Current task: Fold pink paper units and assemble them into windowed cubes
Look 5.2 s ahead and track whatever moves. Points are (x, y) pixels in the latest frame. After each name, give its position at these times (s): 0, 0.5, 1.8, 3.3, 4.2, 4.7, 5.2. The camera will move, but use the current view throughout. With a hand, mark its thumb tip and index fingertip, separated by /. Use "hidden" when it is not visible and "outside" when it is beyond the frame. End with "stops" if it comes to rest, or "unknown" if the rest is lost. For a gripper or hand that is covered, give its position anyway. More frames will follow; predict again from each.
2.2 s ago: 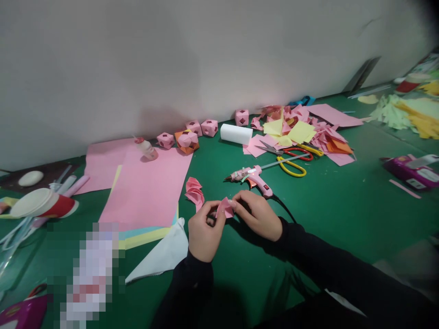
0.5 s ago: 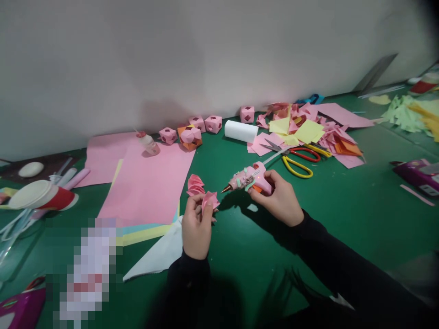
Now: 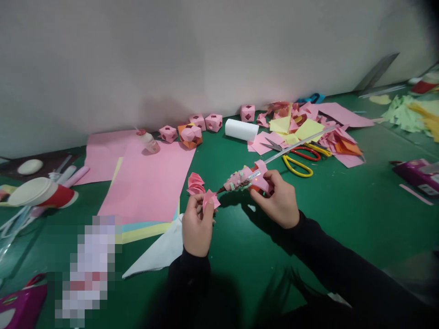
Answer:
right hand: (253, 188)/(261, 182) (252, 189)/(259, 182) (252, 189)/(261, 182) (251, 189)/(259, 182) (251, 190)/(259, 182) (251, 190)/(259, 182) (254, 179)/(266, 177)

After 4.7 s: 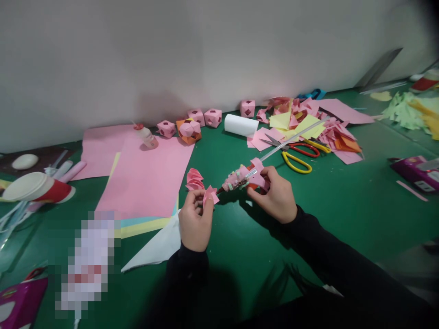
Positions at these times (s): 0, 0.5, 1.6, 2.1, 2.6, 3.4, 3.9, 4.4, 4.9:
pink hot glue gun: (250, 174) (257, 169) stops
folded pink paper unit: (211, 195) (215, 197) (226, 202) (227, 203) (228, 203) (226, 202) (230, 204) (229, 202) (233, 212)
left hand: (211, 194)/(209, 196) (218, 196)/(214, 195) (228, 200)/(228, 199) (231, 202)/(229, 201) (228, 202)/(229, 198) (225, 199)/(226, 197) (227, 202)/(229, 199) (227, 201)/(230, 196) (233, 203)/(239, 202)
right hand: (250, 186)/(257, 178) (253, 175)/(265, 173) (238, 197)/(236, 202) (234, 205)/(235, 204) (229, 205)/(231, 205) (233, 200)/(232, 207) (230, 207)/(239, 211) (228, 208)/(235, 210) (232, 208)/(245, 216)

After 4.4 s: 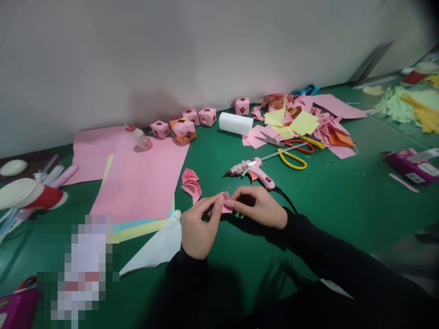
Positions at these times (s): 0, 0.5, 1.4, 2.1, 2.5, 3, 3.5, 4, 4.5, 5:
pink hot glue gun: (252, 167) (252, 167) (252, 167) (254, 167) (251, 167) (249, 166) (307, 155) (347, 159) (351, 152) (340, 162)
folded pink paper unit: (225, 202) (229, 211) (231, 206) (213, 198) (213, 200) (212, 198) (215, 202) (219, 202) (220, 201) (203, 181)
left hand: (223, 200)/(226, 195) (229, 203)/(235, 202) (229, 204)/(233, 201) (216, 197)/(213, 192) (218, 201)/(214, 192) (218, 197)/(212, 190) (221, 201)/(214, 194) (225, 201)/(220, 191) (226, 202)/(220, 193) (207, 178)/(207, 186)
right hand: (224, 208)/(232, 209) (228, 208)/(241, 215) (233, 203)/(243, 210) (268, 182)/(261, 186) (261, 191)/(260, 179) (252, 179)/(264, 176) (312, 167)/(320, 158) (339, 167)/(354, 167) (324, 155)/(348, 151) (206, 179)/(211, 189)

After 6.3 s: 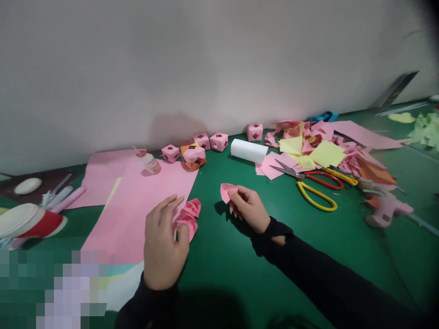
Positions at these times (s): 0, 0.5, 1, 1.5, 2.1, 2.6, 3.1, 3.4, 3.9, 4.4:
stack of folded pink paper units: (189, 216) (216, 208) (222, 201) stops
folded pink paper unit: hidden hidden hidden (212, 211) (208, 198) (216, 195) (207, 198) (208, 204) (213, 197) (210, 198)
left hand: (181, 219)/(184, 201) (213, 207)/(213, 192) (201, 211)/(203, 198) (207, 212)/(203, 200) (206, 201)/(205, 196) (211, 198)/(213, 199) (202, 195)/(197, 198) (202, 199)/(197, 204) (209, 198)/(205, 190) (205, 198)/(205, 189)
right hand: (226, 192)/(232, 205) (232, 187)/(231, 183) (231, 192)/(228, 187) (230, 193)/(227, 185) (233, 189)/(226, 183) (231, 190)/(227, 176) (230, 192)/(229, 180) (228, 193)/(227, 187) (235, 183)/(226, 185) (231, 190)/(227, 182)

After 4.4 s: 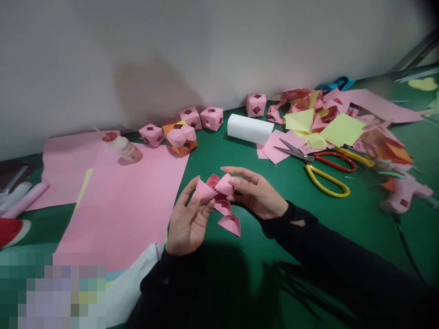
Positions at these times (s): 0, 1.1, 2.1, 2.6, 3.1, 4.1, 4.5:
folded pink paper unit: (225, 186) (228, 196) (225, 193) (226, 195) stops
folded pink paper unit: (204, 191) (211, 193) (215, 197) stops
left hand: (197, 193)/(197, 180) (208, 198)/(204, 185) (213, 198)/(208, 188) (215, 200)/(212, 187) (213, 196)/(214, 185) (213, 195)/(217, 189) (219, 200)/(216, 190)
right hand: (230, 181)/(224, 171) (231, 190)/(222, 177) (220, 186)/(230, 199) (222, 197)/(225, 198) (222, 204)/(216, 190) (221, 203)/(220, 195) (221, 201)/(223, 194)

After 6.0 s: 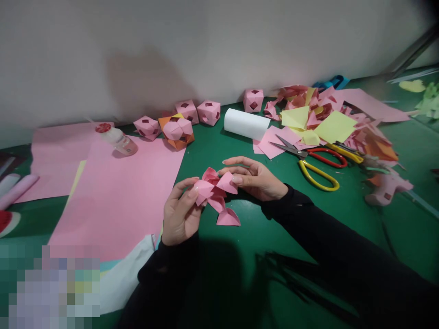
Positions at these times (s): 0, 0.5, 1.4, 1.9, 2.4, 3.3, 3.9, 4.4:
folded pink paper unit: (203, 191) (209, 190) (211, 191) (211, 192) (213, 194) (213, 195) (214, 195) (211, 193)
left hand: (200, 190)/(197, 181) (207, 192)/(202, 182) (208, 193)/(205, 183) (208, 195)/(205, 185) (212, 198)/(208, 186) (216, 196)/(210, 189) (219, 199)/(211, 191) (212, 194)/(206, 188)
right hand: (232, 183)/(227, 164) (232, 185)/(226, 167) (234, 183)/(224, 170) (235, 188)/(223, 176) (234, 190)/(222, 178) (232, 192)/(223, 177) (232, 190)/(224, 177) (226, 200)/(218, 178)

